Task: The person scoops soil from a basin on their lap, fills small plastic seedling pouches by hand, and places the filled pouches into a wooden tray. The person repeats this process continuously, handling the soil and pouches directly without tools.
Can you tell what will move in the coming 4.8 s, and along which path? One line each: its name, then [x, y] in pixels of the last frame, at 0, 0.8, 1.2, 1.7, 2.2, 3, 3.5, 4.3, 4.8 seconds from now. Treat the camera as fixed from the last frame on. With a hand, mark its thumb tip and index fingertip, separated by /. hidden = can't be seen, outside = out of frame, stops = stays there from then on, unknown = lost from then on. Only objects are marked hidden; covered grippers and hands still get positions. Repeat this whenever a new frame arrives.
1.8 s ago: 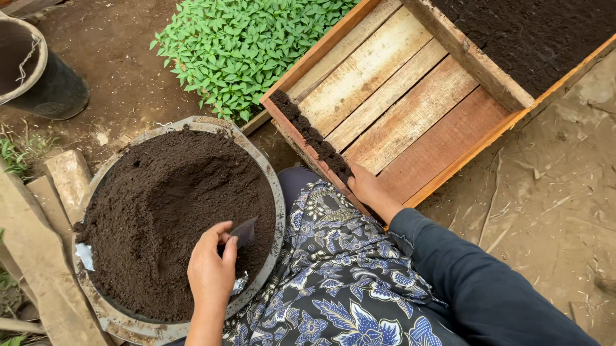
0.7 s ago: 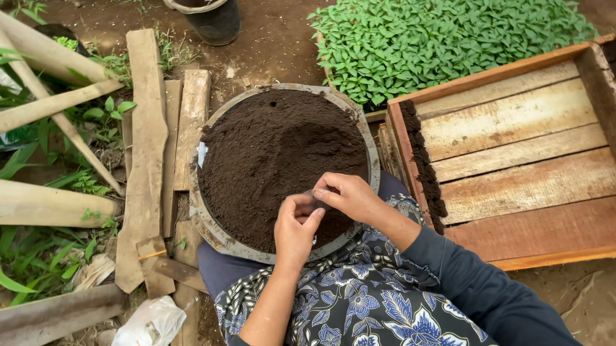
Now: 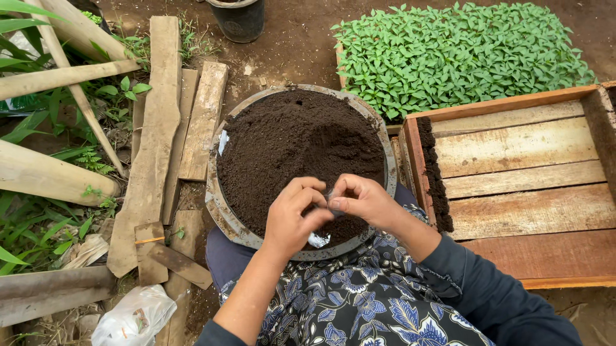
small plastic seedling pouch: [327, 200] [322, 193] [331, 185] [319, 188] [295, 190] [316, 178] [445, 169] [448, 235] [448, 239]
left hand: [337, 214]/[322, 205] [322, 202]/[322, 186] [336, 194]/[330, 198] [307, 187]/[311, 173] [260, 186]/[285, 177] [275, 178]/[307, 157] [338, 187]/[340, 176] [320, 217]/[322, 208] [294, 239]/[290, 228]
right hand: [331, 201]/[334, 199] [349, 131]/[332, 132] [334, 142]/[322, 151] [323, 193]/[327, 185] [315, 180]/[315, 158] [319, 181]/[315, 157] [437, 177]/[444, 153] [448, 242]/[456, 225] [406, 203]/[410, 177]

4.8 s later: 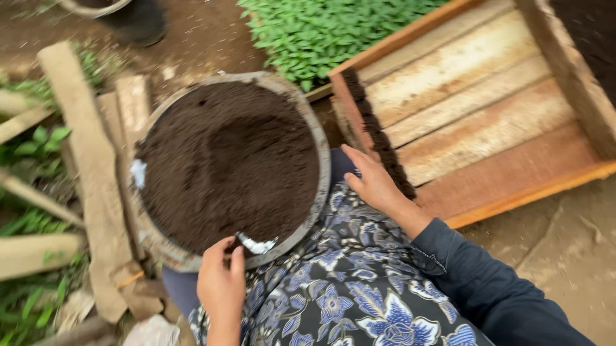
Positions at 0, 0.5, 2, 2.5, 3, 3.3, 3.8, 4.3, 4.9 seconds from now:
small plastic seedling pouch: [239, 244] [212, 244] [172, 223] [202, 216] [203, 199] [191, 198] [168, 220] [172, 217] [186, 206]
small plastic seedling pouch: hidden hidden [267, 196] [280, 195] [288, 192] [284, 214] stops
left hand: [237, 251]/[233, 239] [238, 242]/[228, 229] [214, 207]/[210, 206] [243, 204]/[239, 192] [251, 188]/[249, 189] [216, 181]/[203, 163] [178, 203]/[196, 190] [175, 205]/[208, 181] [179, 204]/[216, 161]
right hand: [345, 176]/[343, 146] [254, 211]/[238, 198] [263, 152]/[268, 132] [233, 115]/[217, 133] [226, 182]/[222, 178] [246, 181]/[246, 171] [247, 194]/[243, 153] [217, 192]/[199, 180] [225, 200]/[216, 173]

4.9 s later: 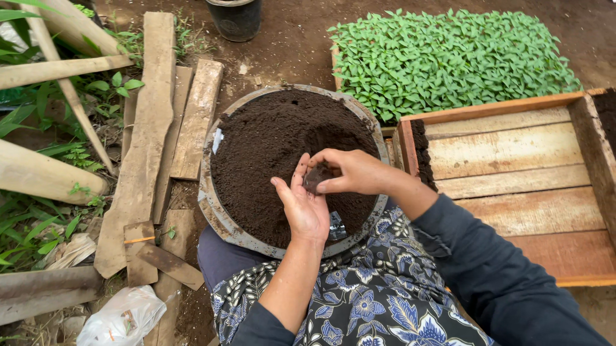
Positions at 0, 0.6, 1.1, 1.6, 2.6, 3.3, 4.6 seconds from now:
small plastic seedling pouch: [317, 179] [480, 188] [458, 257] [464, 243] [440, 235] hidden hidden
small plastic seedling pouch: [336, 226] [336, 226] [350, 204] [370, 227] [329, 213] [315, 196] [316, 182]
left hand: [271, 180]/[305, 156] [330, 227]/[348, 195] [362, 207]/[364, 203] [378, 223]/[377, 219] [347, 222]/[327, 201] [299, 195]/[303, 190] [333, 191]/[332, 180]
right hand: [316, 189]/[309, 165] [457, 195]/[466, 180] [445, 261]/[450, 250] [444, 247]/[460, 227] [334, 213]/[335, 215] [330, 131]/[332, 117] [341, 194]/[334, 185]

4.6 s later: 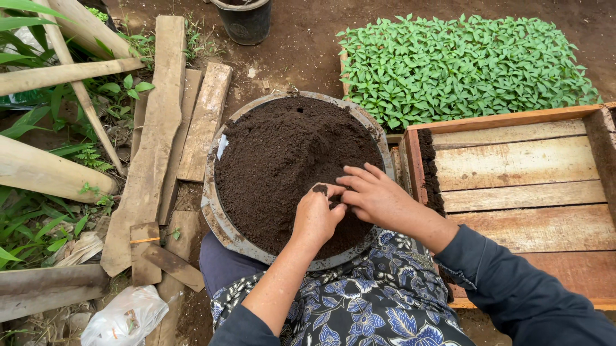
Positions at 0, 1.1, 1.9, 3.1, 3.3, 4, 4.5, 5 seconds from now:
small plastic seedling pouch: [327, 195] [328, 199] [291, 201] [362, 176] [421, 183] [449, 286] [447, 265] hidden
left hand: [344, 205]/[344, 194] [335, 202]/[334, 210] [269, 190]/[276, 184] [308, 177]/[328, 160] [312, 177]/[329, 164] [338, 191]/[346, 183] [309, 201]/[320, 193] [264, 230]/[269, 217]
right hand: [353, 208]/[346, 199] [330, 185]/[323, 180] [334, 199]/[333, 163] [354, 183]/[358, 161] [412, 190]/[420, 170] [447, 288]/[456, 278] [448, 267]/[460, 257] [331, 233]/[320, 209]

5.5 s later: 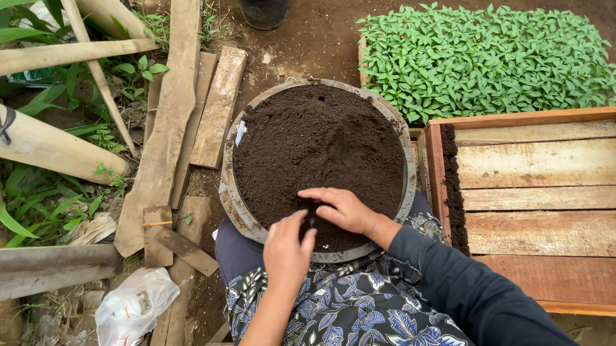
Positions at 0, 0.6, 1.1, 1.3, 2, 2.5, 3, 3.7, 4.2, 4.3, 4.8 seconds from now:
small plastic seedling pouch: hidden [336, 205] [341, 200] [343, 203] [336, 197] [336, 195] [346, 188] [349, 178] [310, 186] [314, 179] [326, 176]
bunch of shiny empty plastic pouches: hidden [339, 223] [341, 224] [339, 226] [339, 225] [345, 238] stops
left hand: [313, 231]/[304, 212] [330, 204]/[327, 196] [340, 201]/[338, 192] [347, 200]/[336, 203] [336, 191]/[338, 201] [319, 191]/[320, 186] [355, 193]/[351, 187] [332, 171]/[326, 155] [284, 177]/[303, 170] [275, 176]/[305, 165] [287, 169]/[319, 156]
right hand: [316, 210]/[302, 194] [348, 208]/[346, 188] [344, 187]/[345, 197] [345, 190]/[343, 201] [341, 187]/[340, 195] [381, 159]/[380, 149] [378, 116]/[352, 117] [354, 181]/[358, 172] [344, 181]/[348, 150] [337, 171]/[337, 151] [338, 164]/[336, 160]

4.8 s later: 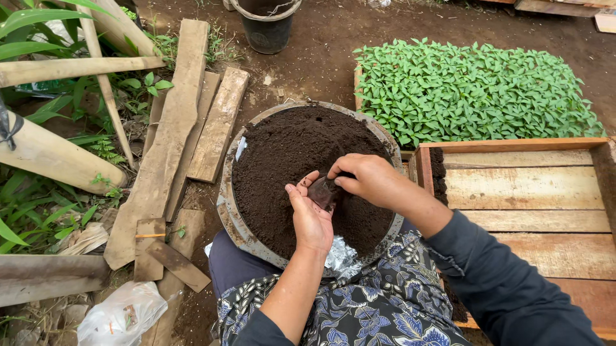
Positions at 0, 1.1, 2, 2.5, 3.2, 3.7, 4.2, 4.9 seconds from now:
small plastic seedling pouch: [322, 192] [468, 153] [440, 158] stops
small plastic seedling pouch: hidden [308, 245] [348, 223] [352, 216] [347, 219] [325, 213] [343, 207] [338, 198]
left hand: [285, 185]/[316, 174] [329, 273]/[324, 272] [338, 229]/[337, 225] [339, 206]/[342, 204] [328, 204]/[342, 222] [310, 216]/[314, 210] [347, 213]/[341, 213] [323, 196]/[327, 185]
right hand: [334, 181]/[332, 178] [460, 153]/[473, 153] [442, 160]/[452, 153] [371, 181]/[356, 170] [349, 205]/[348, 207] [360, 172]/[358, 166] [364, 141]/[349, 144] [342, 202]/[347, 195]

